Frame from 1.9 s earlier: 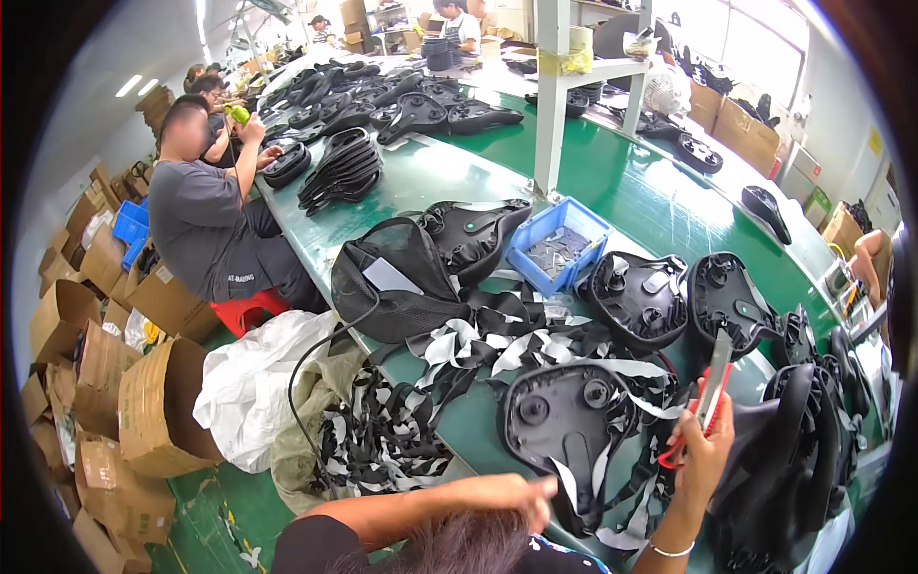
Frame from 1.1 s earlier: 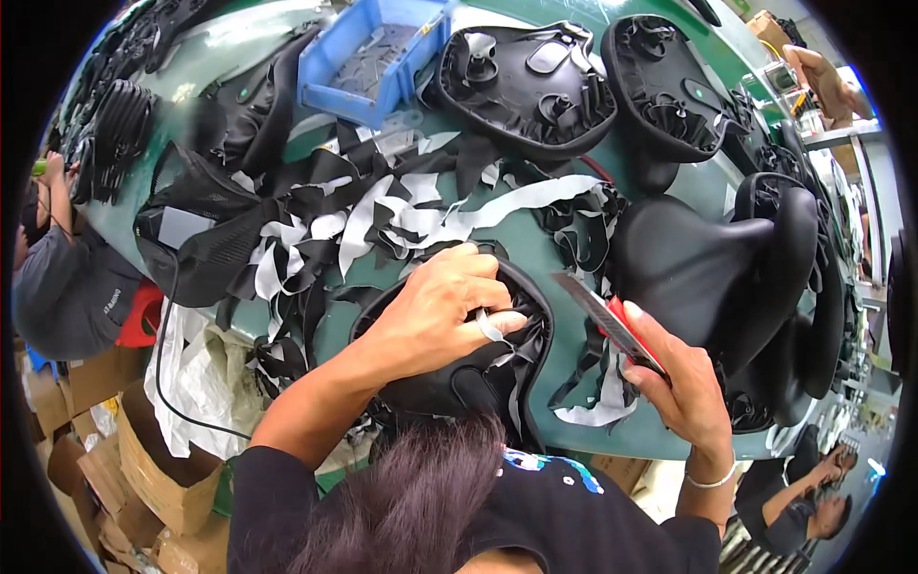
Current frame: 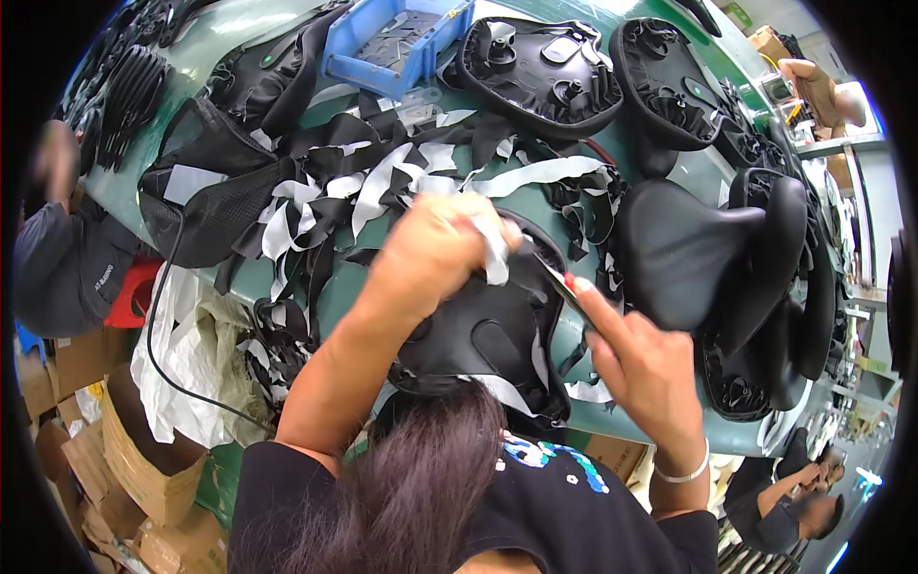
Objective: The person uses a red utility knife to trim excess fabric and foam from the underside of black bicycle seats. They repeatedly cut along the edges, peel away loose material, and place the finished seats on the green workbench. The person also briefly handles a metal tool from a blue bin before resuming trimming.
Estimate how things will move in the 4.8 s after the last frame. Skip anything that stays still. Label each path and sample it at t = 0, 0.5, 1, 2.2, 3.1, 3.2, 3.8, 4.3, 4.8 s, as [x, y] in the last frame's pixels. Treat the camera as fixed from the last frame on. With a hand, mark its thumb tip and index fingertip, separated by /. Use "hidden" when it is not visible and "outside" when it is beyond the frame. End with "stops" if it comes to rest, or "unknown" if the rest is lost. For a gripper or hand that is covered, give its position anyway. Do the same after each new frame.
red utility knife: [568, 288] [587, 340] [647, 364] [745, 40] [604, 297] [616, 294] [605, 351] [596, 316] [605, 343]
black bicycle seat: [473, 327] [480, 303] [476, 311] [476, 311] hidden hidden hidden hidden hidden
black bicycle seat: hidden hidden hidden [717, 72] [449, 291] [462, 281] [466, 311] [477, 321] [497, 322]
black and white fabric strip: [492, 251] [534, 303] [338, 203] hidden hidden hidden hidden hidden hidden
black and white fabric strip: hidden hidden hidden hidden [576, 304] [576, 304] [576, 304] [540, 304] [552, 288]
left hand: [511, 234]/[490, 251] [538, 297]/[514, 271] [351, 219]/[331, 172] [579, 91]/[575, 108] [451, 220]/[450, 207] [478, 209]/[473, 201] [417, 263]/[399, 245] [532, 323]/[506, 314] [572, 310]/[526, 292]
right hand: [600, 339]/[584, 279] [590, 372]/[596, 315] [607, 377]/[632, 342] [727, 43]/[729, 48] [613, 324]/[611, 283] [618, 314]/[598, 280] [604, 377]/[619, 330] [611, 352]/[609, 306] [609, 369]/[614, 317]

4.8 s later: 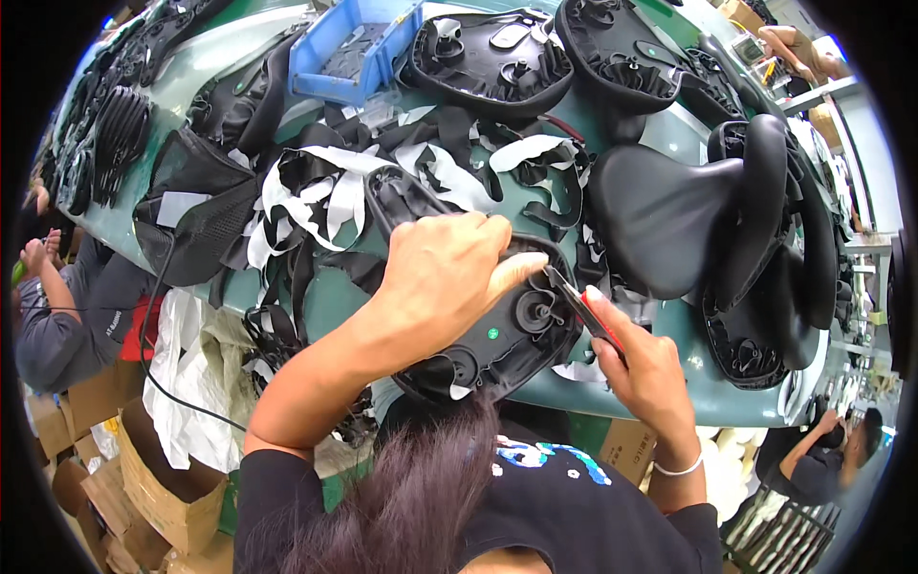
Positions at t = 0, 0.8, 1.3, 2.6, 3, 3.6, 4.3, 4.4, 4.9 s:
red utility knife: [591, 316] [582, 323] [577, 320] [556, 226] [602, 282] [567, 394] outside outside [724, 58]
black bicycle seat: [480, 309] [465, 316] [470, 314] [500, 309] [491, 315] [490, 315] outside outside outside
black and white fabric strip: [519, 258] [540, 291] [535, 285] [396, 248] [463, 224] [286, 177] hidden hidden hidden
left hand: [546, 281]/[499, 270] [541, 298]/[516, 300] [523, 264]/[503, 277] [362, 220]/[429, 256] [449, 232]/[432, 224] [269, 127]/[258, 135] [419, 9]/[444, 21] [538, 109]/[533, 124] [541, 164]/[533, 166]
right hand: [600, 344]/[596, 287] [589, 355]/[591, 301] [597, 366]/[583, 312] [616, 238]/[561, 209] [632, 316]/[603, 262] [572, 418]/[582, 365] outside outside [715, 54]/[718, 59]

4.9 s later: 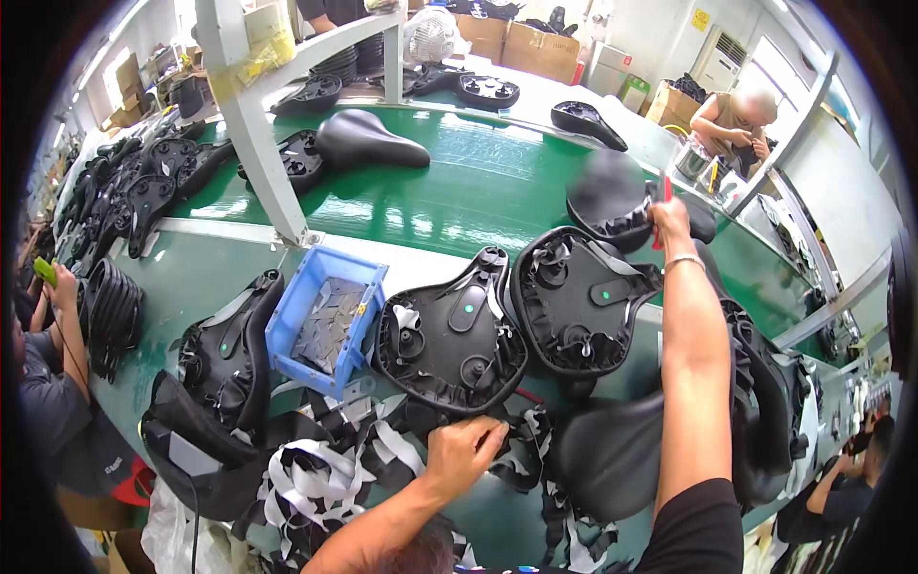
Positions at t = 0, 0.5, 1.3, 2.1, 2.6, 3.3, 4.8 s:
red utility knife: [663, 208] [579, 395] [541, 554] [569, 513] [545, 539] [548, 520] [538, 515]
black bicycle seat: [614, 201] [465, 459] [441, 529] [459, 540] [463, 559] [456, 493] [452, 528]
black and white fabric strip: hidden hidden hidden [491, 517] [460, 551] [430, 515] outside
left hand: [501, 428]/[495, 427] [352, 431]/[407, 418] [415, 507]/[404, 487] [497, 520]/[474, 526] [432, 534]/[453, 543] [426, 497]/[397, 464] outside/[410, 553]
right hand: [654, 209]/[658, 211] [563, 429]/[564, 405] outside/[545, 547] [566, 526]/[572, 489] [557, 558]/[553, 527] [563, 530]/[549, 505] [524, 532]/[553, 498]

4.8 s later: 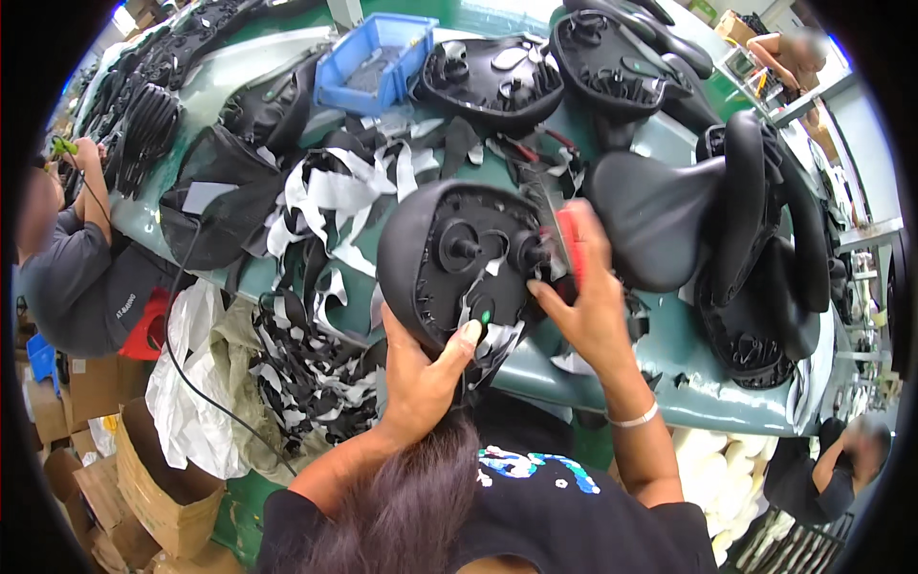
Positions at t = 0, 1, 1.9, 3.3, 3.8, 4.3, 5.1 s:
red utility knife: [565, 241] [595, 171] outside outside [585, 240] [556, 231] [539, 195]
black bicycle seat: [466, 273] [477, 203] [443, 207] hidden hidden hidden hidden
black bicycle seat: hidden hidden hidden [476, 3] [519, 44] stops
black bicycle seat: hidden hidden hidden outside [467, 228] [441, 235] [460, 297]
black and white fabric strip: [495, 323] [540, 194] [409, 271] hidden hidden hidden hidden
left hand: [463, 327]/[414, 275] [536, 190]/[520, 195] [433, 102]/[428, 128] [444, 8]/outside [391, 222]/[362, 214] [441, 165]/[445, 173] [467, 243]/[445, 216]
right hand: [548, 276]/[583, 206] [577, 203]/[598, 131] [562, 15]/[575, 11] outside [571, 243]/[582, 221] [574, 263]/[536, 213] [524, 230]/[532, 180]

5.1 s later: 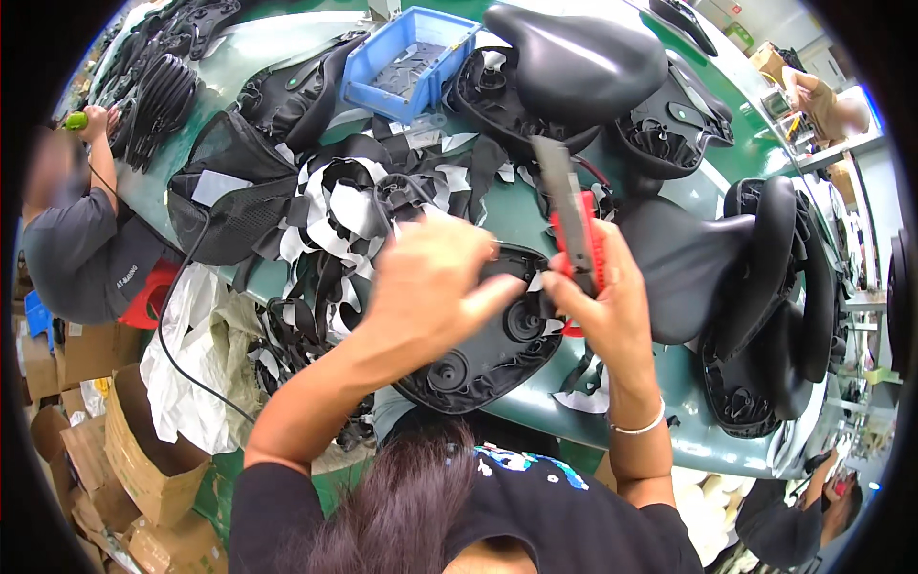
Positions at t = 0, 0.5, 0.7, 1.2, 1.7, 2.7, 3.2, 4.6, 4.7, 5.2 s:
red utility knife: [577, 241] [589, 304] [570, 360] [573, 342] [574, 336] [602, 339] [606, 330] [725, 31] outside [645, 53]
black bicycle seat: [480, 330] [473, 324] [471, 318] [485, 288] [481, 270] [497, 341] [490, 335] [420, 137] outside outside
black bicycle seat: hidden hidden hidden hidden hidden hidden hidden [660, 0] [660, 0] [616, 38]
black and white fabric strip: hidden [518, 271] [448, 252] [465, 182] [497, 166] [582, 232] hidden hidden hidden hidden
left hand: [495, 277]/[476, 245] [506, 254]/[490, 265] [386, 169]/[388, 215] [434, 128]/[464, 160] [480, 114]/[482, 137] [598, 225]/[594, 244] [409, 213]/[388, 172] [353, 67]/[373, 88] outside/[406, 5] [602, 30]/[572, 34]
right hand: [556, 275]/[572, 223] [608, 339]/[577, 286] [582, 399]/[581, 345] [577, 374]/[589, 315] [592, 366]/[590, 309] [624, 377]/[617, 326] [561, 359]/[614, 308] [674, 44]/[681, 30] outside [627, 47]/[635, 49]

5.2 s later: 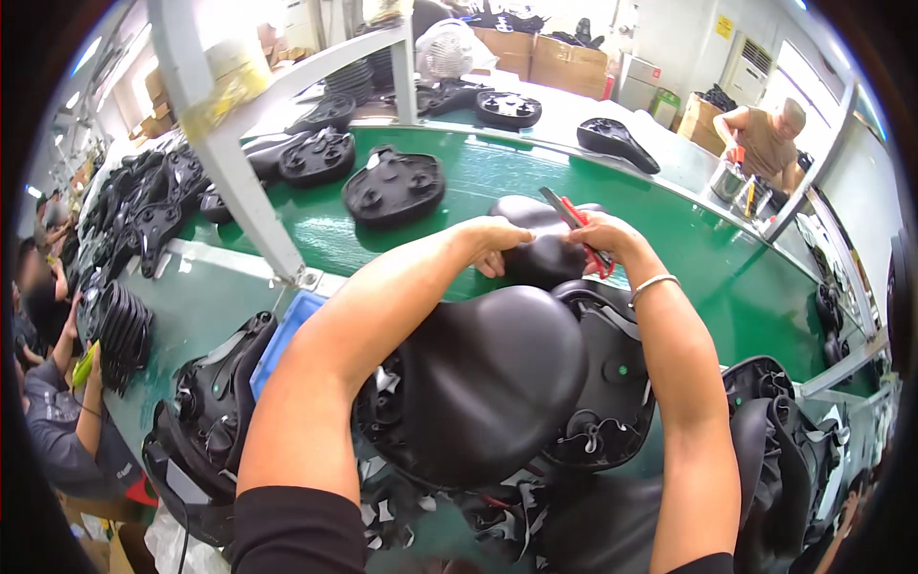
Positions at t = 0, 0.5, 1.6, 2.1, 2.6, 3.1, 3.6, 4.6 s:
red utility knife: [581, 234] [666, 100] outside outside [581, 565] outside outside outside
black bicycle seat: [542, 241] hidden outside outside outside outside outside outside
left hand: [527, 228]/[498, 234] [455, 422]/[384, 375] [405, 565]/[411, 543] outside outside/[297, 573] outside/[413, 568] outside outside
right hand: [559, 236]/[570, 229] [632, 68]/[628, 94] outside outside outside/[574, 553] outside outside outside

